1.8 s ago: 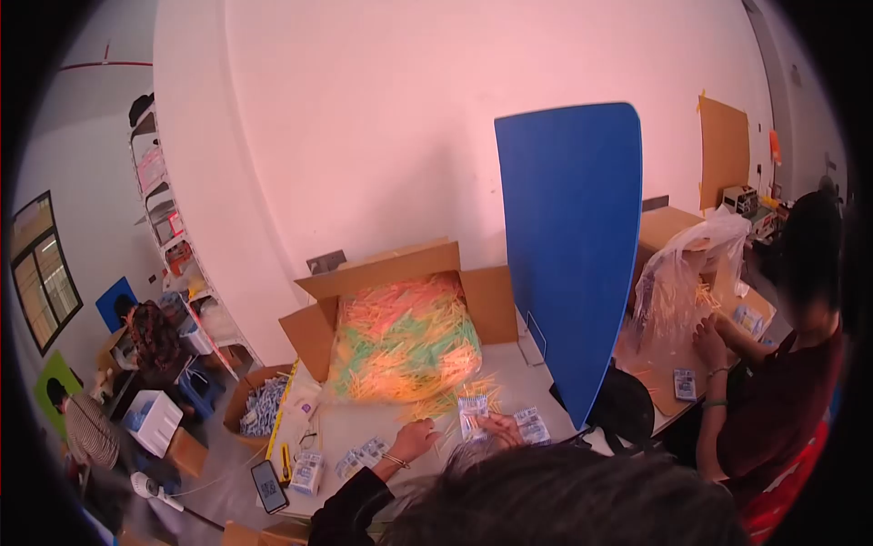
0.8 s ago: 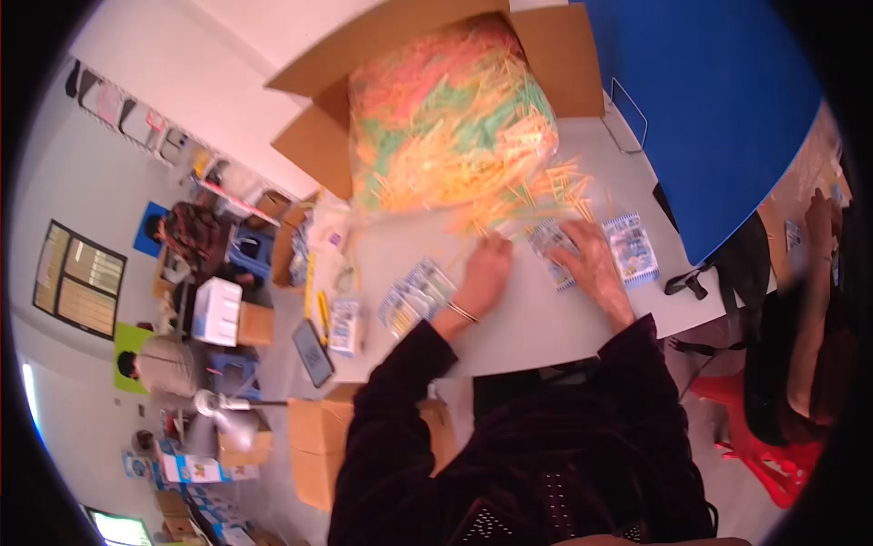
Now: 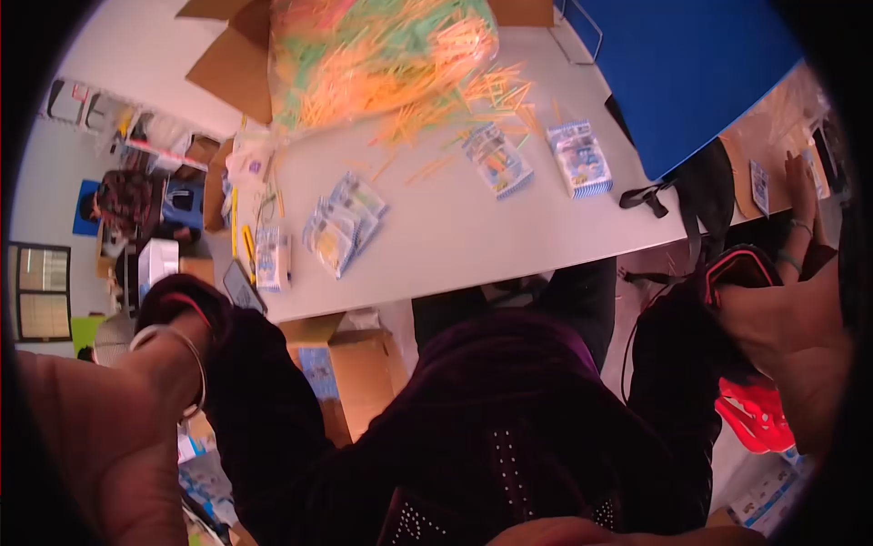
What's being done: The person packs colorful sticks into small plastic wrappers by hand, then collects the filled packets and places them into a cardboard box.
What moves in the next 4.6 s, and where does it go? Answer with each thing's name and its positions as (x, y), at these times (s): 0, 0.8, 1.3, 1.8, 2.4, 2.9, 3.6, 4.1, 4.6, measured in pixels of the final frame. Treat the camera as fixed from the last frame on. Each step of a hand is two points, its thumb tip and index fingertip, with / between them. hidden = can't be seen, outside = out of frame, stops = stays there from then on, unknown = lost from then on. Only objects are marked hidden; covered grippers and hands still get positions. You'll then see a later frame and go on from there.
right hand: (730, 427)/(832, 304) (744, 377)/(799, 270) (774, 307)/(793, 216) (781, 236)/(779, 167) (669, 118)/(653, 73) (503, 165)/(517, 145) (512, 172)/(516, 176) (507, 171)/(508, 177) (509, 172)/(500, 164)

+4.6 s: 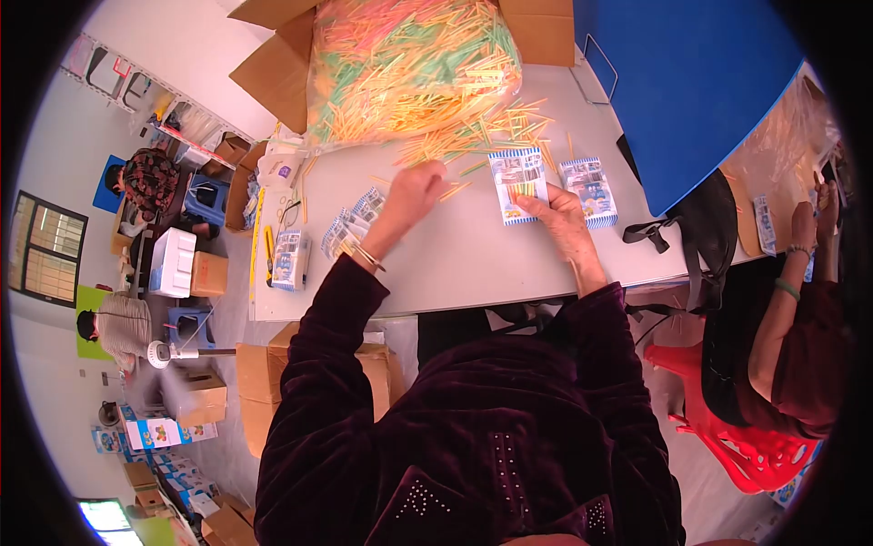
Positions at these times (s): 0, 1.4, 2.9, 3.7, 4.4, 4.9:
blue and white plastic wrapper: (520, 184) (502, 201) (510, 200) (504, 209) (340, 245) (335, 246)
left hand: (442, 186)/(440, 181) (478, 134)/(468, 99) (503, 197)/(506, 183) (504, 207)/(506, 189) (340, 244)/(320, 223) (461, 200)/(453, 173)
right hand: (519, 200)/(512, 192) (513, 212)/(503, 219) (522, 201)/(503, 207) (506, 222)/(500, 224) (580, 179)/(600, 168) (592, 173)/(599, 171)

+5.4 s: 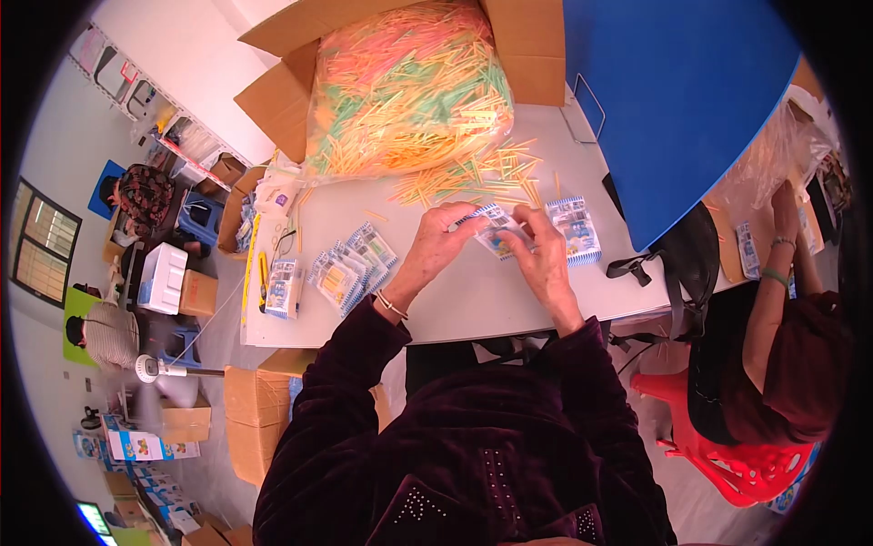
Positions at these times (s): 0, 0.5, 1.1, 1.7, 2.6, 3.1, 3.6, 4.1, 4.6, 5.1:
blue and white plastic wrapper: (498, 231) (477, 248) (466, 244) stops
left hand: (483, 224)/(484, 220) (470, 228)/(470, 220) (456, 218)/(455, 217) (424, 151)/(428, 127) (451, 140)/(455, 109) (456, 137)/(472, 108) (473, 128)/(467, 97) (453, 130)/(456, 113) (442, 144)/(440, 119) (442, 138)/(441, 127)
right hand: (509, 233)/(518, 217) (483, 237)/(481, 238) stops

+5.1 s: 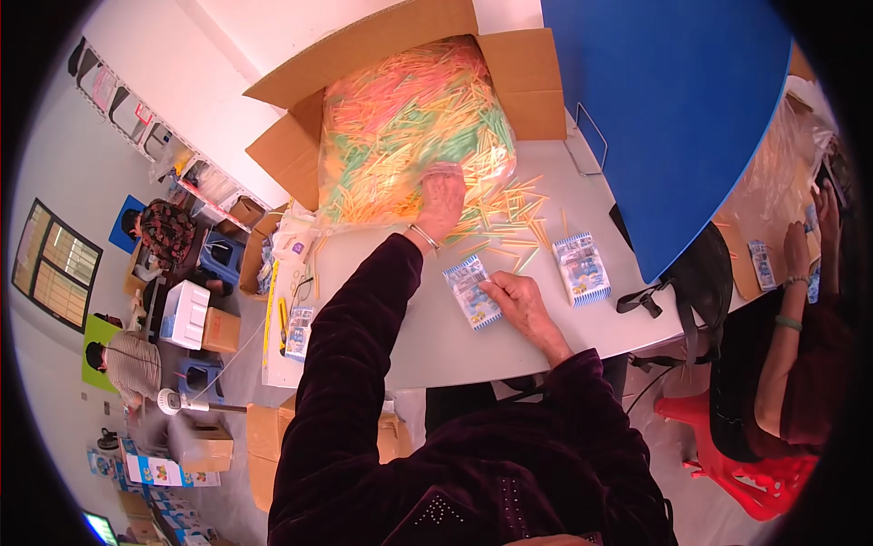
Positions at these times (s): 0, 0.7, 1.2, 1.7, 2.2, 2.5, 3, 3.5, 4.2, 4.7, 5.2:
blue and white plastic wrapper: (473, 291) (474, 289) (500, 263) (525, 193) (482, 190) (471, 192) (505, 191) (495, 250) (493, 274) (492, 276) (493, 258)
bunch of orange and yellow sticks: hidden hidden (445, 200) (478, 226) (487, 241) (485, 242) (462, 211) (444, 198) (460, 216) (463, 234) (497, 255)
left hand: (447, 184)/(446, 173) (447, 203)/(445, 195) (451, 205)/(443, 195) (484, 228)/(491, 241) (495, 234)/(507, 248) (495, 230)/(506, 240) (471, 210)/(481, 217) (453, 186)/(469, 193) (475, 218)/(498, 227) (478, 242)/(484, 224) (493, 257)/(486, 208)
right hand: (486, 286)/(500, 295) (486, 283)/(492, 288) (510, 259)/(509, 272) (534, 195)/(524, 196) (492, 188)/(484, 190) (482, 189)/(477, 192) (521, 184)/(515, 190) (507, 246)/(503, 253) (501, 272)/(493, 272) (501, 268)/(494, 265) (509, 251)/(501, 245)

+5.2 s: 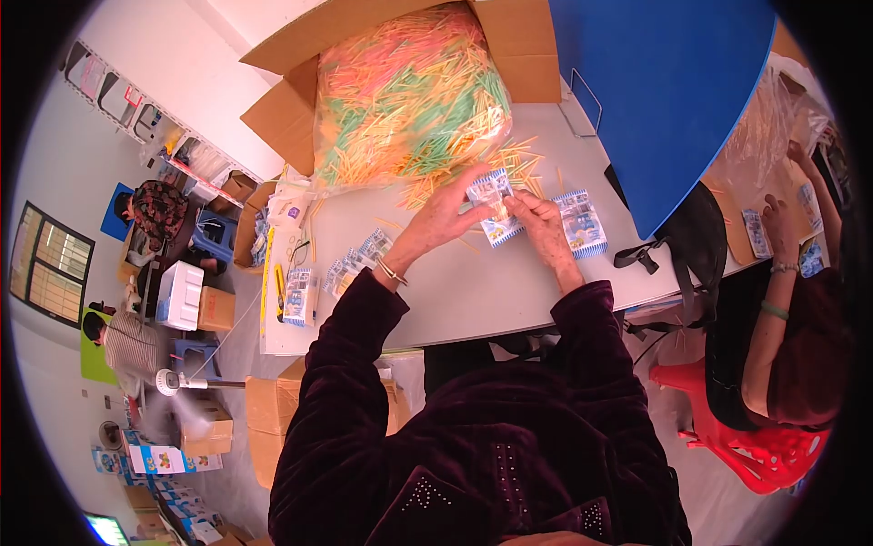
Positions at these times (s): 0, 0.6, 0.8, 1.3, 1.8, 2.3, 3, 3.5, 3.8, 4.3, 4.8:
blue and white plastic wrapper: (494, 206) (493, 204) (495, 208) (486, 215) (481, 222) (489, 220) (347, 232) (347, 276) stops
blue and white plastic wrapper: (581, 224) (581, 224) (581, 224) (581, 224) (581, 224) (581, 224) (581, 224) (567, 223) (486, 222) (486, 247) (485, 256)
left hand: (493, 208)/(484, 160) (492, 193)/(486, 151) (484, 195)/(490, 172) (492, 211)/(490, 179) (477, 182)/(481, 182) (489, 194)/(493, 185) (342, 222)/(343, 210) (344, 256)/(331, 241) (452, 229)/(446, 210) (469, 235)/(473, 230) (479, 236)/(471, 237)
right hand: (508, 202)/(499, 197) (497, 219)/(491, 216) (499, 218)/(492, 216) (490, 226)/(483, 224) (490, 230)/(484, 236) (494, 229)/(488, 233) (574, 215)/(596, 208) (583, 210)/(591, 209) (510, 227)/(509, 218) (495, 245)/(499, 232) (491, 244)/(491, 247)

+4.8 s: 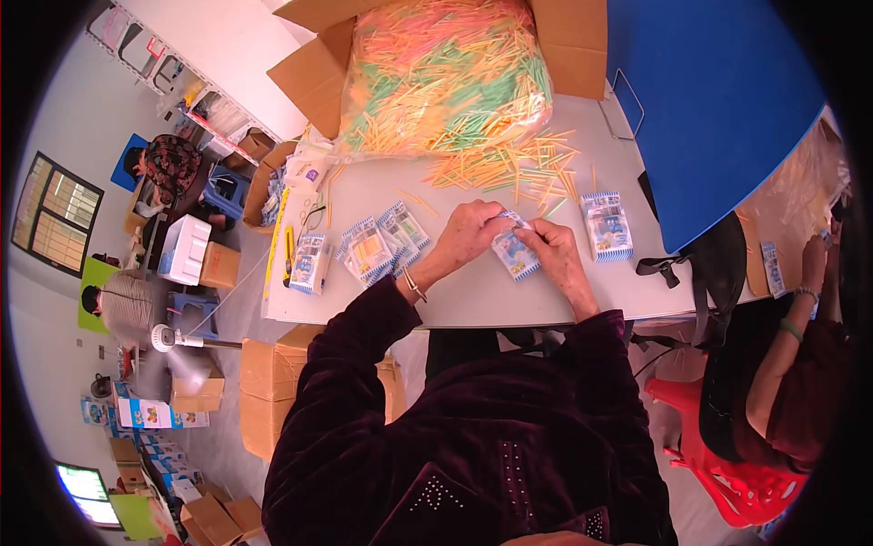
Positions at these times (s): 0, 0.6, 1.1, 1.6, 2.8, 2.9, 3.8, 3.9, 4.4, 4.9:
blue and white plastic wrapper: (514, 246) (538, 216) (537, 217) (544, 210) (550, 167) (551, 166) (525, 196) (528, 197) (528, 207) (528, 216)
bunch of green and yellow sticks: hidden hidden (498, 153) (496, 142) (506, 154) (508, 156) (485, 153) (479, 144) (508, 165) (511, 176)
left hand: (508, 223)/(500, 224) (502, 184)/(488, 161) (498, 173)/(495, 174) (489, 156)/(485, 148) (529, 158)/(523, 150) (532, 159)/(528, 153) (471, 123)/(479, 129) (466, 117)/(477, 124) (493, 125)/(512, 143) (497, 141)/(516, 157)
right hand: (519, 234)/(518, 237) (551, 213)/(557, 230) (551, 214)/(555, 228) (558, 209)/(559, 227) (554, 172)/(537, 160) (555, 171)/(538, 159) (538, 189)/(532, 197) (539, 194)/(533, 205) unknown

